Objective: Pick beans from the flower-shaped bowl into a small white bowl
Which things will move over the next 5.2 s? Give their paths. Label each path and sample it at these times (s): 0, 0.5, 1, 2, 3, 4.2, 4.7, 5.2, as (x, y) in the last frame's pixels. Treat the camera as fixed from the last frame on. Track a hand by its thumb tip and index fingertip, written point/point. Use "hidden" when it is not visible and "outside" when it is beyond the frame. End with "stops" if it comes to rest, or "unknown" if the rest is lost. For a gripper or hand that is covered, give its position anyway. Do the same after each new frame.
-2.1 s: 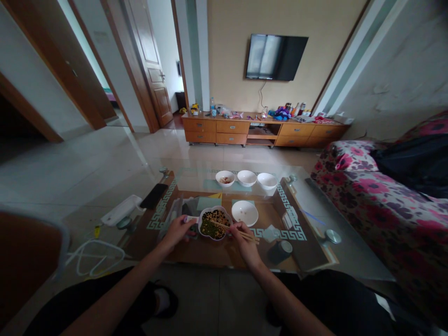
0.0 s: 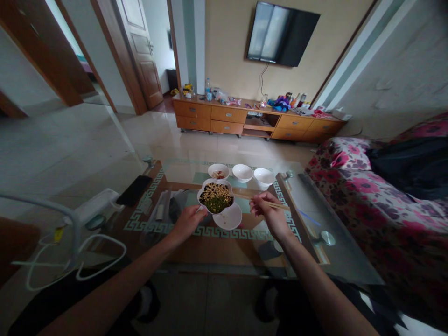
flower-shaped bowl of beans: (216, 197) (222, 194) (224, 203) (221, 207) (230, 217) (209, 200) (195, 203) (197, 200)
pair of wooden chopsticks: (262, 201) (264, 204) (265, 199) (258, 181) (238, 193) (235, 193) (230, 198) (225, 203)
left hand: (207, 209)/(205, 218) (214, 207)/(211, 215) (208, 210)/(200, 217) (208, 208)/(194, 217) (215, 217)/(203, 228) (193, 194)/(206, 193) (181, 193)/(199, 190) (181, 189)/(200, 191)
right hand: (253, 195)/(255, 202) (254, 197)/(256, 204) (261, 193)/(261, 200) (244, 180)/(247, 187) (237, 186)/(240, 194) (234, 186)/(230, 192) unknown

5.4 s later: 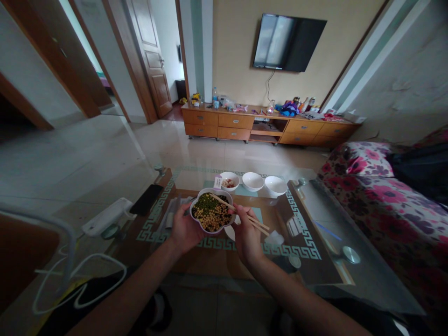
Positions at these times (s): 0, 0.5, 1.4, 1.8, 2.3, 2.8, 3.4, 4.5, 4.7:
flower-shaped bowl of beans: (211, 211) (220, 211) hidden hidden (228, 209) stops
pair of wooden chopsticks: (240, 214) (248, 224) (267, 220) (260, 228) (253, 216) (252, 215) (257, 211) stops
left hand: (194, 202)/(208, 202) (206, 202)/(219, 201) unknown
right hand: (239, 206)/(238, 214) (252, 218)/(251, 229) (255, 215)/(257, 223) (251, 225)/(255, 231) (241, 214)/(247, 219) (241, 218)/(248, 219) (245, 212)/(255, 216) (247, 208)/(254, 213) (244, 213)/(252, 217)

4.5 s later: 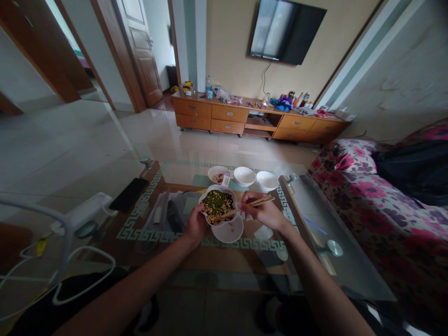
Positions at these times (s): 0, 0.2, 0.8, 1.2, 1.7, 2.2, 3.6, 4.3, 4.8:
right hand: (235, 205)/(244, 209) (232, 210)/(240, 214) (229, 213)/(237, 216) (234, 207)/(241, 212) (232, 206)/(239, 210) (233, 208)/(240, 212) (237, 199)/(243, 203) (232, 206)/(241, 209) (237, 203)/(247, 207)

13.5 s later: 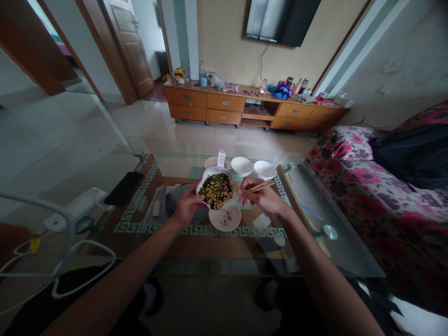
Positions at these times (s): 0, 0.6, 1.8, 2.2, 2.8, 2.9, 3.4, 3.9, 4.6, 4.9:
pair of wooden chopsticks: (251, 190) (253, 189) (253, 189) (249, 191) (251, 189) (251, 189) (255, 188) (256, 187) (260, 184) (265, 180)
right hand: (235, 193)/(243, 196) (237, 193)/(246, 195) (237, 193)/(246, 196) (233, 194)/(242, 196) (235, 194)/(244, 197) (235, 194)/(244, 196) (239, 192)/(248, 194) (241, 189)/(247, 192) (244, 186)/(250, 190) (251, 175)/(256, 182)

